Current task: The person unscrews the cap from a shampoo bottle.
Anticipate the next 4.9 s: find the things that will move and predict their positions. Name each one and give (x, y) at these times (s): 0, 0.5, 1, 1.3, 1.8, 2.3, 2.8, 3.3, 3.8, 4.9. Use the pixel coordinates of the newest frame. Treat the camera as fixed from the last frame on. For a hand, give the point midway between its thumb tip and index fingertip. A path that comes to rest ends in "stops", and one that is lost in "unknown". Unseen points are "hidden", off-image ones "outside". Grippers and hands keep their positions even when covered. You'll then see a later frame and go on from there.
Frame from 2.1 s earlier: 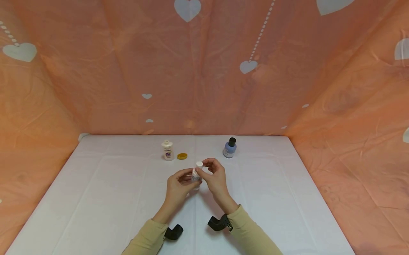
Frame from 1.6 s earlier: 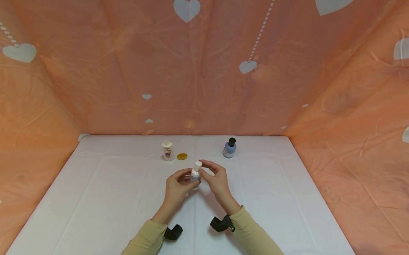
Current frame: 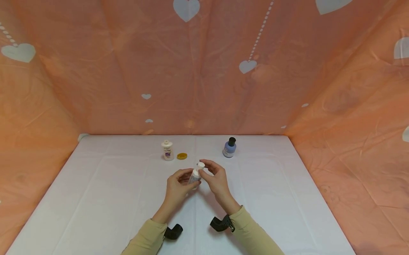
small white bottle: (194, 176) (193, 177) (194, 178) (193, 178) (193, 178) (192, 176) (184, 177) (176, 173) (166, 166) (168, 163)
white bottle cap: (200, 166) (201, 167) (202, 168) (202, 168) (203, 167) (206, 163) (202, 166) (197, 166) (192, 166) (186, 168)
left hand: (194, 177) (194, 177) (194, 177) (194, 178) (193, 178) (190, 177) (183, 177) (174, 174) (164, 167) (166, 163)
right hand: (196, 166) (197, 166) (198, 168) (196, 169) (198, 168) (200, 163) (197, 166) (192, 166) (188, 167) (182, 169)

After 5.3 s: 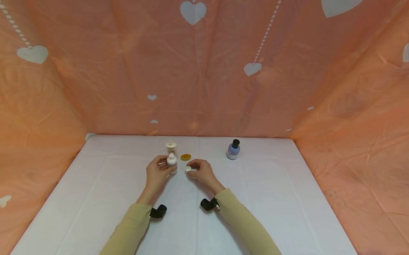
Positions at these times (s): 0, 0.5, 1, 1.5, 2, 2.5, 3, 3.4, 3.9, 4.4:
left hand: (170, 163) (169, 165) (170, 166) (166, 171) (175, 182) (195, 173) (214, 165) (221, 160) (224, 155) (229, 150)
right hand: (184, 170) (183, 169) (183, 168) (189, 166) (199, 167) (221, 170) (239, 165) (243, 158) (242, 149) (239, 144)

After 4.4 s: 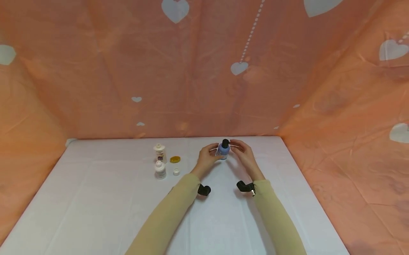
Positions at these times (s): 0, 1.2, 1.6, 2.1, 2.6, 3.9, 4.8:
blue shampoo bottle: (223, 151) (222, 152) (218, 155) (210, 162) (198, 171) (186, 186) (186, 188)
black bottle cap: (225, 143) (225, 144) (223, 147) (214, 153) (203, 161) (193, 175) (195, 177)
left hand: (219, 151) (221, 151) (218, 155) (209, 162) (197, 170) (186, 186) (187, 188)
right hand: (229, 143) (222, 143) (219, 147) (211, 154) (200, 161) (190, 176) (190, 179)

